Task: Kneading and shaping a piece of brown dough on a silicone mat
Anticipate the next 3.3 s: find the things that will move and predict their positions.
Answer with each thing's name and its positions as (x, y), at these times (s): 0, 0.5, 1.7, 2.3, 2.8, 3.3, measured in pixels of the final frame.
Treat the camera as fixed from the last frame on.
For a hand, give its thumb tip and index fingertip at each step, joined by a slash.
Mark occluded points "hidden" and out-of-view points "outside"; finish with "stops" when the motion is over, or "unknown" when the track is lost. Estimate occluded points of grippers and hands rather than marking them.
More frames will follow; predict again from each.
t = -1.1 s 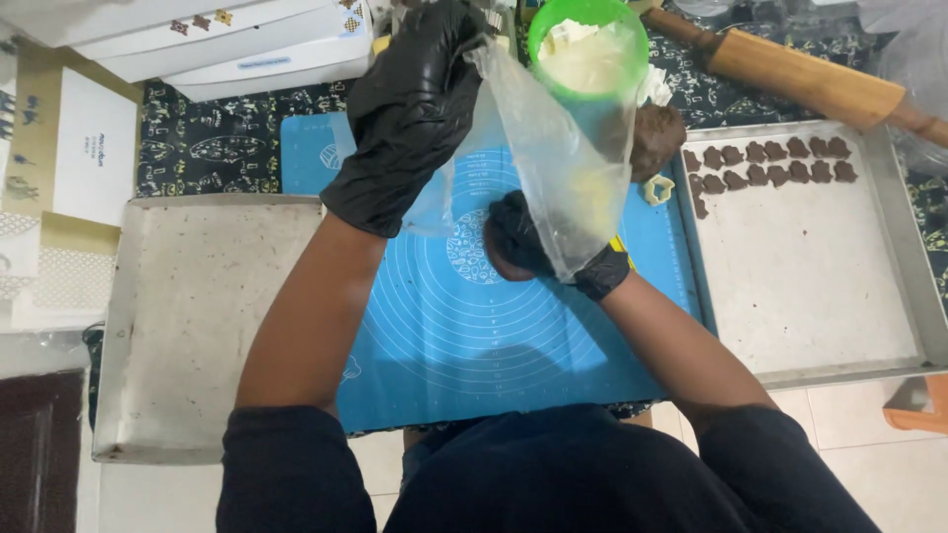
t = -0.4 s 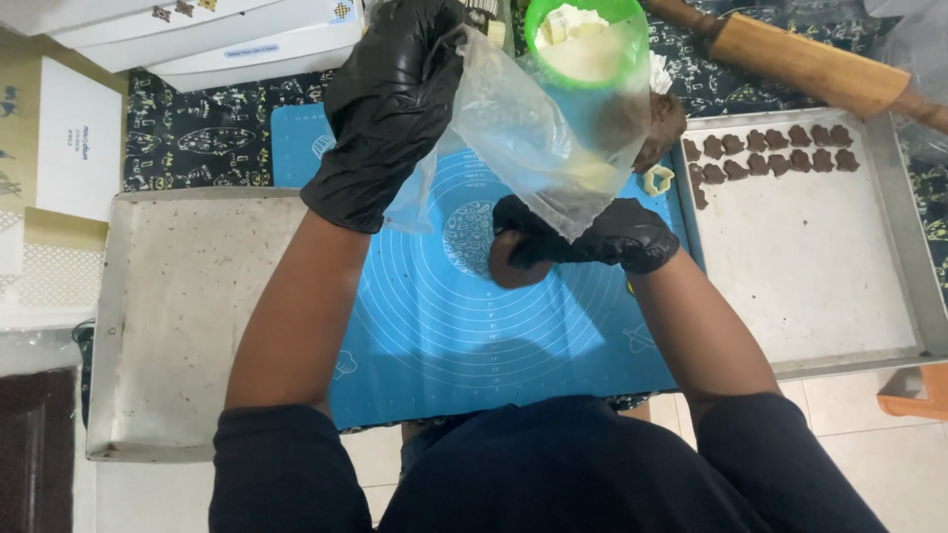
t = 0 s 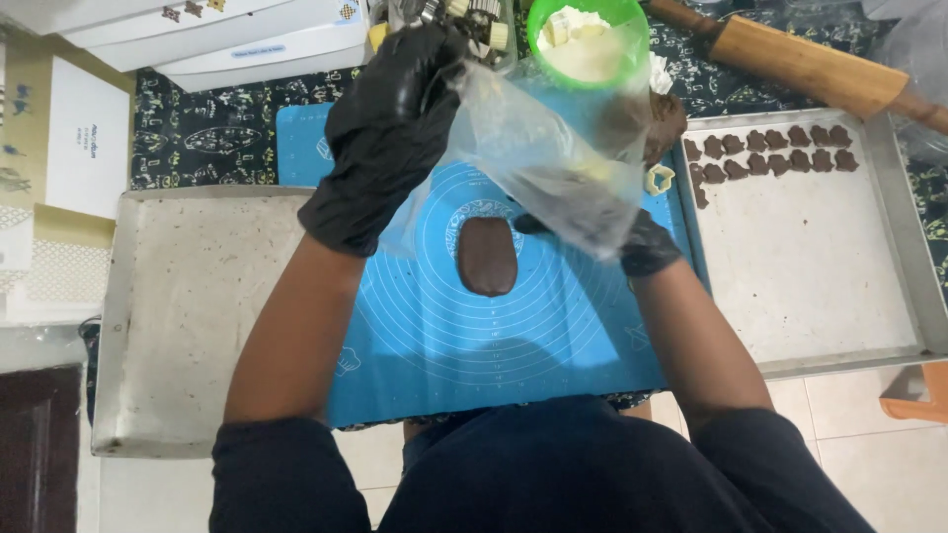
clear plastic sheet: (536, 160) (491, 209) (485, 251) stops
left hand: (448, 73)/(448, 50) (471, 315)/(469, 305) (549, 280)/(539, 211) (580, 309)/(577, 270) (434, 282)/(432, 237) (458, 219)/(517, 176)
right hand: (594, 192)/(574, 165) (692, 219)/(630, 216) (554, 286)/(548, 236) (640, 244)/(596, 188) (729, 122)/(728, 116) (506, 277)/(490, 240)

